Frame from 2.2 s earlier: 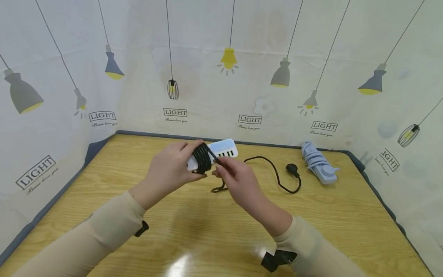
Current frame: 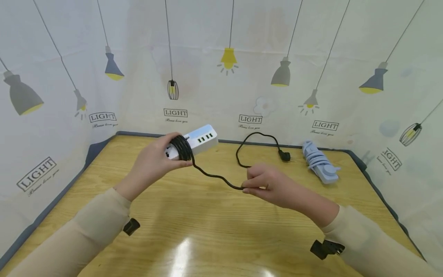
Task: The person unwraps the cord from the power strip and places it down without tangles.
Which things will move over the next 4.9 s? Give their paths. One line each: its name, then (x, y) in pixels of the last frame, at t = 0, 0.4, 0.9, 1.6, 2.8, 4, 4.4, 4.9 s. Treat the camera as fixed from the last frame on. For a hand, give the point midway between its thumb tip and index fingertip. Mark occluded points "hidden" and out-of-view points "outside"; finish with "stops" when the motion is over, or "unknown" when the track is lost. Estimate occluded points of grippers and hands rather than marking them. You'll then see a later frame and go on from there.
white power strip with black cord: (192, 143) (193, 151) (207, 170) (215, 179) (188, 139) (204, 172) (208, 179) (213, 188)
left hand: (189, 149) (190, 157) (201, 170) (207, 178) (187, 145) (195, 174) (200, 180) (204, 187)
right hand: (242, 190) (250, 178) (255, 137) (248, 139) (248, 176) (264, 132) (259, 137) (256, 149)

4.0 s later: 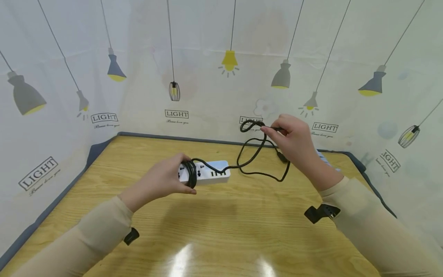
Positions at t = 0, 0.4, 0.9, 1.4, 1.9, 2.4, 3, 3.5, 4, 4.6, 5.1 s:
white power strip with black cord: (205, 172) (209, 179) (214, 188) (214, 178) (195, 144) (182, 142) (177, 150) (180, 155) (187, 159) (194, 154) (204, 155)
left hand: (196, 174) (201, 181) (205, 188) (205, 180) (189, 153) (178, 149) (174, 156) (175, 161) (182, 164) (189, 159) (199, 158)
right hand: (265, 133) (260, 138) (257, 150) (252, 164) (251, 181) (258, 179) (275, 153) (281, 149) (283, 146) (263, 153) (249, 161)

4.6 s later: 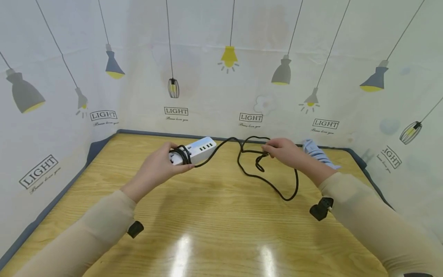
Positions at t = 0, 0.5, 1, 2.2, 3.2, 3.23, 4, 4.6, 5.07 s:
white power strip with black cord: (193, 152) (204, 152) (205, 153) (205, 150) (211, 144) (211, 144) (204, 140) (204, 152) (203, 162)
left hand: (188, 156) (198, 155) (199, 158) (199, 154) (203, 150) (204, 150) (196, 149) (192, 157) (191, 166)
right hand: (263, 151) (248, 158) (248, 152) (229, 165) (208, 165) (208, 164) (212, 162) (222, 163) (236, 151)

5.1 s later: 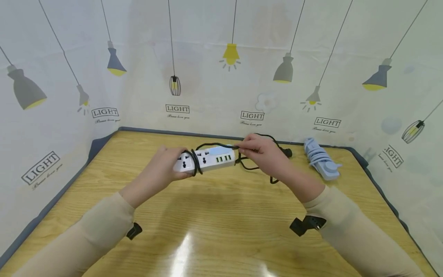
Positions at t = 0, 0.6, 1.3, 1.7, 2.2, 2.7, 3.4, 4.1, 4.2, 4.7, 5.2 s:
white power strip with black cord: (204, 160) (211, 167) (196, 135) (186, 130) (187, 144) (195, 161) (201, 172) (197, 147) (196, 144) (189, 143) (187, 152)
left hand: (192, 164) (199, 171) (186, 147) (179, 142) (179, 150) (182, 160) (185, 170) (180, 153) (178, 150) (174, 148) (175, 156)
right hand: (237, 148) (245, 142) (241, 172) (240, 184) (251, 166) (264, 135) (259, 129) (248, 160) (248, 164) (252, 179) (268, 164)

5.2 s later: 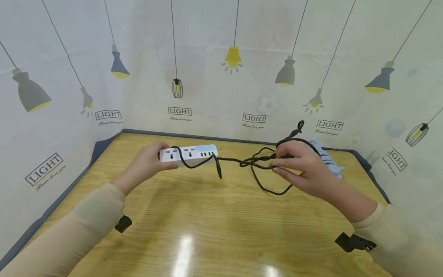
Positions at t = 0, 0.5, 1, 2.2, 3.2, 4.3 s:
white power strip with black cord: (189, 155) (189, 170) (194, 180) (204, 172) (207, 171) (210, 175)
left hand: (177, 158) (177, 167) (180, 173) (194, 165) (199, 150) (210, 152)
right hand: (270, 167) (277, 140) (280, 124) (267, 138) (271, 139) (276, 154)

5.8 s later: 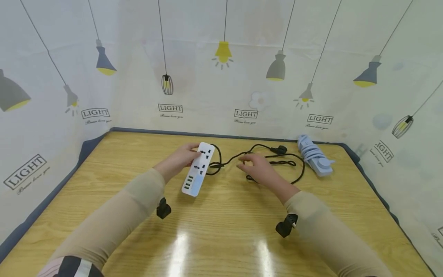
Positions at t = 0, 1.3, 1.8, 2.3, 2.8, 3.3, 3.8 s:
white power strip with black cord: (198, 169) (206, 169) (216, 179) (218, 184) (217, 183) (214, 184) (212, 182)
left hand: (203, 148) (207, 148) (216, 159) (216, 164) (214, 164) (211, 165) (207, 164)
right hand: (238, 161) (235, 154) (243, 168) (240, 170) (264, 172) (277, 172) (269, 169)

